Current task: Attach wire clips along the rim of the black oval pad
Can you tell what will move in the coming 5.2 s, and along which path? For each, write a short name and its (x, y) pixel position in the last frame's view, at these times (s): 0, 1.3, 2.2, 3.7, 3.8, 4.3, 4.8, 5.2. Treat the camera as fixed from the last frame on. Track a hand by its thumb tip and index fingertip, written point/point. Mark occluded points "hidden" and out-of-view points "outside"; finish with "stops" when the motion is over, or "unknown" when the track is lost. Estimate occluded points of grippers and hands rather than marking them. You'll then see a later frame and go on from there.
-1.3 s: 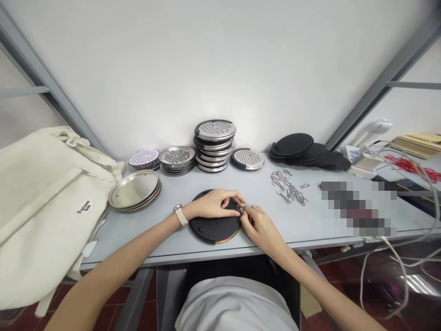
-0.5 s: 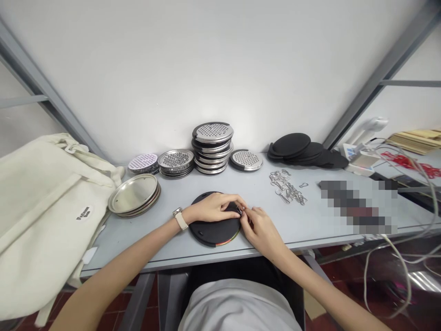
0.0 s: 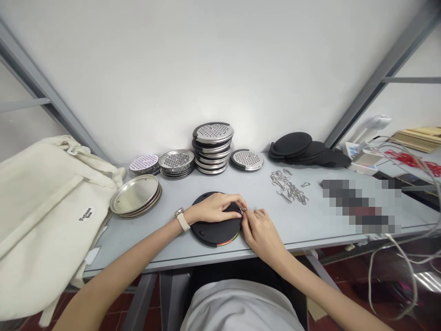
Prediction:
left hand: (242, 217)/(247, 209) (241, 214)/(241, 208) (239, 203)/(237, 205) (241, 213)/(245, 206) (241, 214)/(245, 206) (240, 214)/(244, 206) (240, 213)/(239, 209) (241, 213)/(241, 209)

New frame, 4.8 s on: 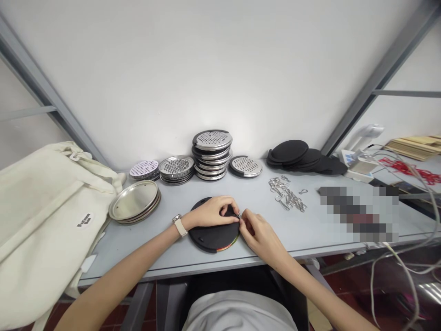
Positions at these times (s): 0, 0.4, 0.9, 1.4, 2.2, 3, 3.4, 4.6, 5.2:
right hand: (242, 221)/(245, 229) (242, 221)/(245, 228) (242, 220)/(244, 226) (241, 221)/(244, 229) (242, 220)/(241, 229) (241, 220)/(243, 230) (242, 219)/(247, 230) (242, 220)/(245, 227) (243, 219)/(238, 213)

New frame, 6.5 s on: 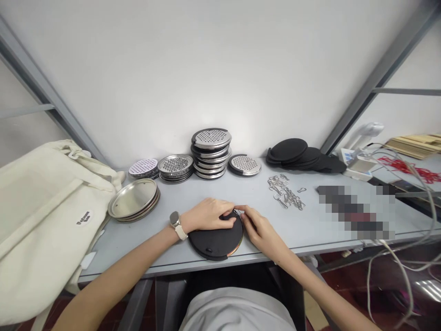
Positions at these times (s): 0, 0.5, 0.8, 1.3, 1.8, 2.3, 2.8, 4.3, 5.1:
right hand: (243, 216)/(233, 209) (239, 219)/(233, 213) (240, 216)/(232, 215) (240, 216)/(234, 220) (246, 222)/(233, 214) stops

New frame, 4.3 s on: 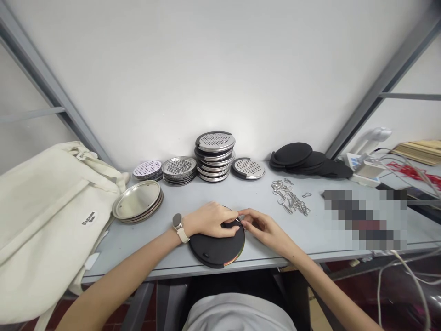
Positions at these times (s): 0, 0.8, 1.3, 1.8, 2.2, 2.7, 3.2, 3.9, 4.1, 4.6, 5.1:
left hand: (236, 228)/(228, 226) (236, 229)/(227, 226) (236, 228)/(227, 226) (237, 229)/(232, 223) (237, 228)/(239, 221) (237, 229)/(237, 223) (238, 229)/(246, 216) (238, 229)/(240, 220) (238, 229)/(242, 221) (237, 228)/(241, 220) (237, 228)/(240, 224)
right hand: (243, 221)/(236, 217) (245, 226)/(236, 220) (244, 226)/(235, 219) (244, 226)/(237, 222) (244, 226)/(240, 224) (244, 225)/(247, 226) (244, 227)/(237, 219) (244, 225)/(236, 216) (246, 222)/(237, 219) (244, 224)/(242, 221) (243, 226)/(238, 221)

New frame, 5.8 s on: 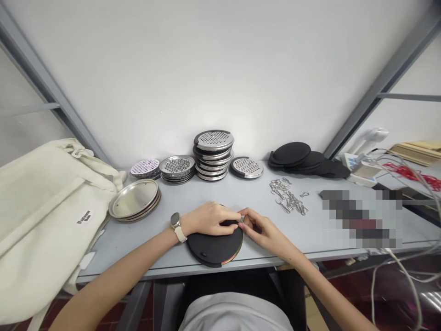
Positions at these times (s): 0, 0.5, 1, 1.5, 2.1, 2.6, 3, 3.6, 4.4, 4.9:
left hand: (235, 226)/(234, 226) (234, 227)/(225, 225) (234, 227)/(225, 225) (234, 227)/(225, 225) (235, 228)/(226, 225) (234, 228)/(226, 225) (235, 228)/(226, 225) (234, 228)/(225, 225) (235, 226)/(235, 220) (235, 227)/(235, 220)
right hand: (241, 224)/(238, 222) (241, 223)/(237, 221) (241, 224)/(237, 222) (241, 223)/(238, 222) (242, 224)/(238, 222) (241, 224)/(238, 221) (242, 224)/(238, 221) (242, 224)/(231, 219) (242, 223)/(238, 224) (246, 224)/(245, 230)

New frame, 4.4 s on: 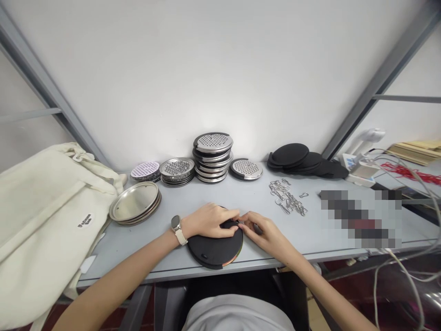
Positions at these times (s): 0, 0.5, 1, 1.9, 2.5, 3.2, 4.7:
right hand: (242, 225)/(238, 226) (245, 225)/(245, 231) (245, 226)/(245, 234) (244, 225)/(244, 233) (244, 224)/(244, 235) (244, 225)/(245, 236) (243, 226)/(249, 237)

